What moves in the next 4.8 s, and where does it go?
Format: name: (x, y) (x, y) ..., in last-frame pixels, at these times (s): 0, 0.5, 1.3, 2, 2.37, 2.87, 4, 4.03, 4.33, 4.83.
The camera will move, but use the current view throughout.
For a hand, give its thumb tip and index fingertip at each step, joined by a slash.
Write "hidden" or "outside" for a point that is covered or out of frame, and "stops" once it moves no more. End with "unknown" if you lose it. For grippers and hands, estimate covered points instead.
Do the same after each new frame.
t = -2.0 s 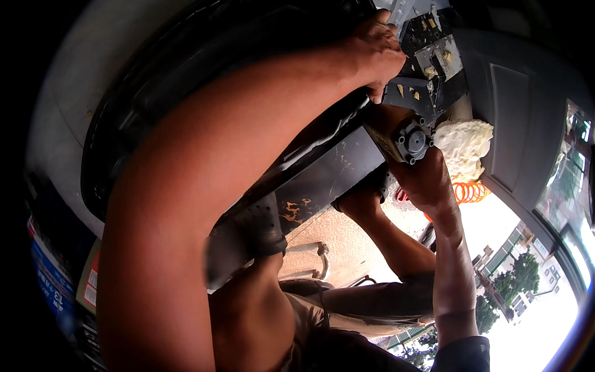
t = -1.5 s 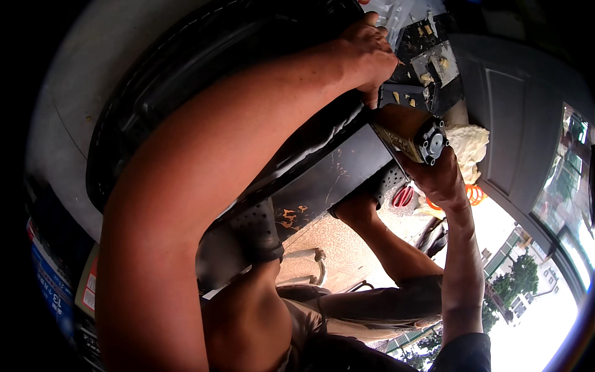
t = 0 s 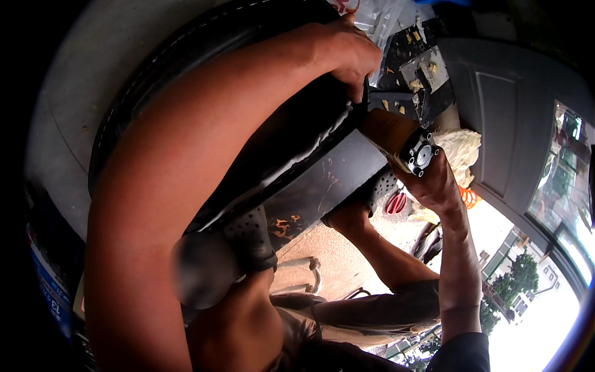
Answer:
black scooter seat: (265, 144) (265, 152) (238, 125) (227, 104) (193, 108) (195, 97) (195, 101) (195, 100) (201, 96) (186, 63)
olive-yellow pneumatic staple gun: (400, 141) (399, 131) (386, 125) (381, 132) stops
left hand: (346, 98)/(352, 76) (348, 95)/(356, 76) (339, 97)/(351, 63) (206, 16)/outside (173, 26)/outside outside outside outside outside outside
right hand: (393, 166)/(396, 142) (397, 160)/(410, 121) (392, 144)/(398, 109) (319, 90)/(353, 81) (287, 45)/(321, 20) (298, 21)/(300, 14) (298, 16)/(300, 6) (299, 15)/(300, 6) (298, 15)/(298, 9) outside

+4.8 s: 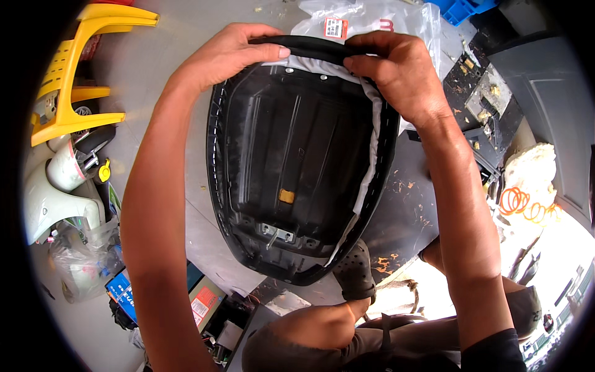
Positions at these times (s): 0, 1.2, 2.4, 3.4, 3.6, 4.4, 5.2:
black scooter seat: (299, 153) (355, 132) (372, 127) (355, 137) (351, 141) (360, 150) (362, 150)
olive-yellow pneumatic staple gun: (483, 172) (483, 172) (483, 172) (465, 166) (493, 201) (457, 216) (459, 215)
left hand: (286, 55)/(284, 39) (348, 219)/(323, 207) (391, 200)/(405, 188) (403, 208)/(424, 192) (403, 209)/(424, 190) (410, 209)/(430, 190) (401, 212)/(429, 187)
right hand: (351, 61)/(352, 45) (358, 228)/(353, 214) (420, 205)/(419, 193) (466, 185)/(473, 156) (482, 221)/(489, 202) (453, 235)/(459, 221) (452, 242)/(456, 221)

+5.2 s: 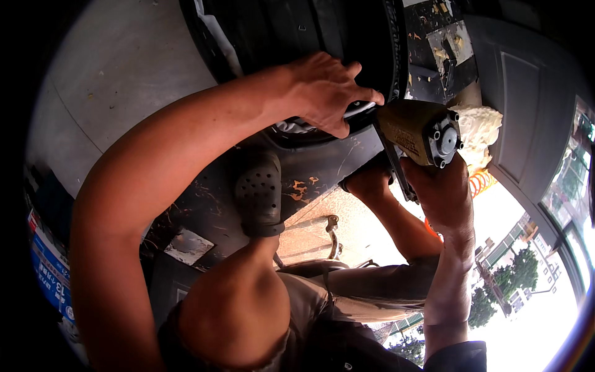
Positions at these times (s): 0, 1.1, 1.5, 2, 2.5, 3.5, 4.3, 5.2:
black scooter seat: (297, 37) (296, 36) (307, 31) (323, 36) (316, 24) (305, 28) (294, 24) (275, 35)
olive-yellow pneumatic staple gun: (417, 133) (388, 136) (384, 127) (376, 131) (374, 154) (356, 170) (433, 181) (422, 94)
left hand: (335, 120)/(374, 98) (328, 124)/(376, 97) (317, 124)/(376, 97) (316, 120)/(377, 98) (338, 120)/(379, 98) (353, 99)/(375, 103) (371, 109)/(377, 99) (373, 44)/(393, 31)
right hand: (405, 164)/(409, 142) (380, 168)/(380, 149) (378, 162)/(385, 145) (369, 161)/(374, 145) (361, 182)/(364, 171) (338, 194)/(348, 173) (411, 202)/(425, 169) (347, 102)/(398, 83)

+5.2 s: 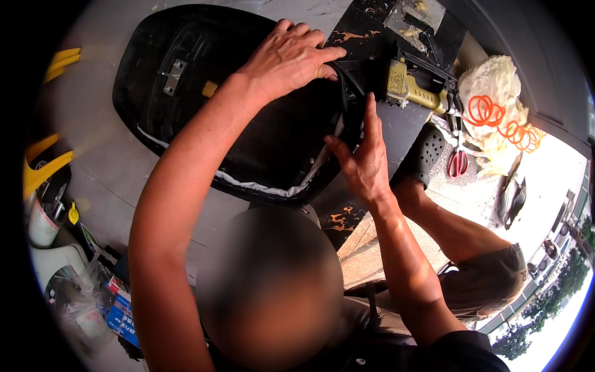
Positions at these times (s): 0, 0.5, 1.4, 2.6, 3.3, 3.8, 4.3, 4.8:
black scooter seat: (246, 116) (251, 148) (249, 144) (253, 149) (253, 156) (248, 154) (249, 164) (253, 167)
olive-yellow pneumatic staple gun: (411, 89) (411, 89) (411, 89) (411, 89) (411, 89) (402, 80) (407, 131) (381, 125)
left hand: (327, 75)/(338, 50) (282, 74)/(288, 59) (290, 70)/(286, 63) (306, 65)/(293, 53) (306, 62)/(294, 53) (304, 65)/(292, 56) (318, 85)/(304, 71) (322, 86)/(309, 72)
right hand: (330, 140)/(370, 95) (326, 88)/(324, 67) (317, 78)/(315, 66) (322, 62)/(323, 52) (317, 97)/(322, 86) (409, 106)/(409, 64) (417, 149)/(402, 94) (400, 124)/(371, 89)

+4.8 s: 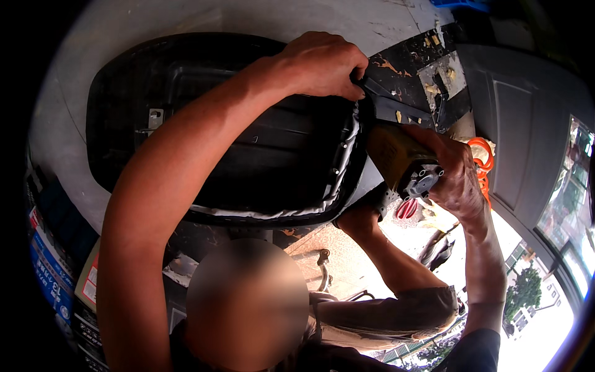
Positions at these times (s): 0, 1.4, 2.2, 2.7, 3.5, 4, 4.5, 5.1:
black scooter seat: (240, 139) (234, 145) (276, 102) (284, 128) (284, 141) (280, 139) (274, 146) (272, 146)
olive-yellow pneumatic staple gun: (403, 160) (401, 123) (452, 171) (466, 188) (411, 178) (414, 165) (417, 167) (418, 167)
left hand: (354, 96)/(348, 76) (352, 99)/(346, 86) (337, 30)/(317, 9) (370, 98)/(371, 66) (382, 107)/(372, 96) (380, 104)/(368, 97) stops
right hand: (411, 165)/(408, 127) (418, 131)/(400, 91) (435, 180)/(447, 166) (447, 195)/(458, 183) (369, 188)/(385, 167) (367, 185)/(382, 156) (372, 180)/(389, 159) (372, 178)/(386, 155)

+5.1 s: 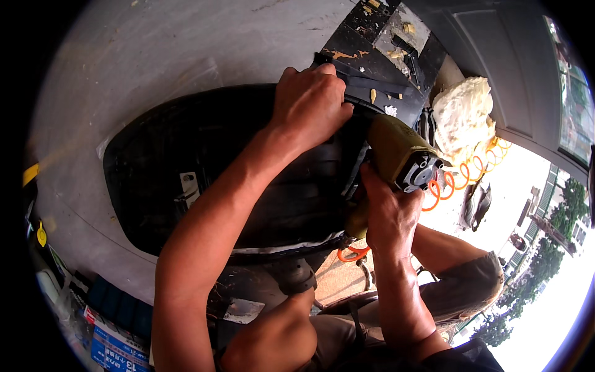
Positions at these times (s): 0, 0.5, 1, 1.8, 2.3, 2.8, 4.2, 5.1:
black scooter seat: (260, 191) (259, 189) (253, 185) (251, 187) (249, 189) (239, 182) stops
olive-yellow pneumatic staple gun: (403, 154) (393, 145) (382, 153) (380, 151) (375, 137) (384, 141) (341, 128) (325, 120)
left hand: (344, 105)/(328, 104) (343, 107)/(327, 104) (325, 103)/(310, 99) (320, 107)/(311, 106) (320, 101)/(313, 97) (291, 107)/(281, 95) (280, 98)/(278, 84) (280, 95)/(282, 88)
right hand: (362, 182)/(367, 154) (359, 156)/(368, 139) (348, 173)/(357, 159) (346, 168)/(356, 151) (343, 156)/(349, 150) (352, 170)/(352, 151) (313, 158)/(324, 143) (299, 144)/(311, 133)

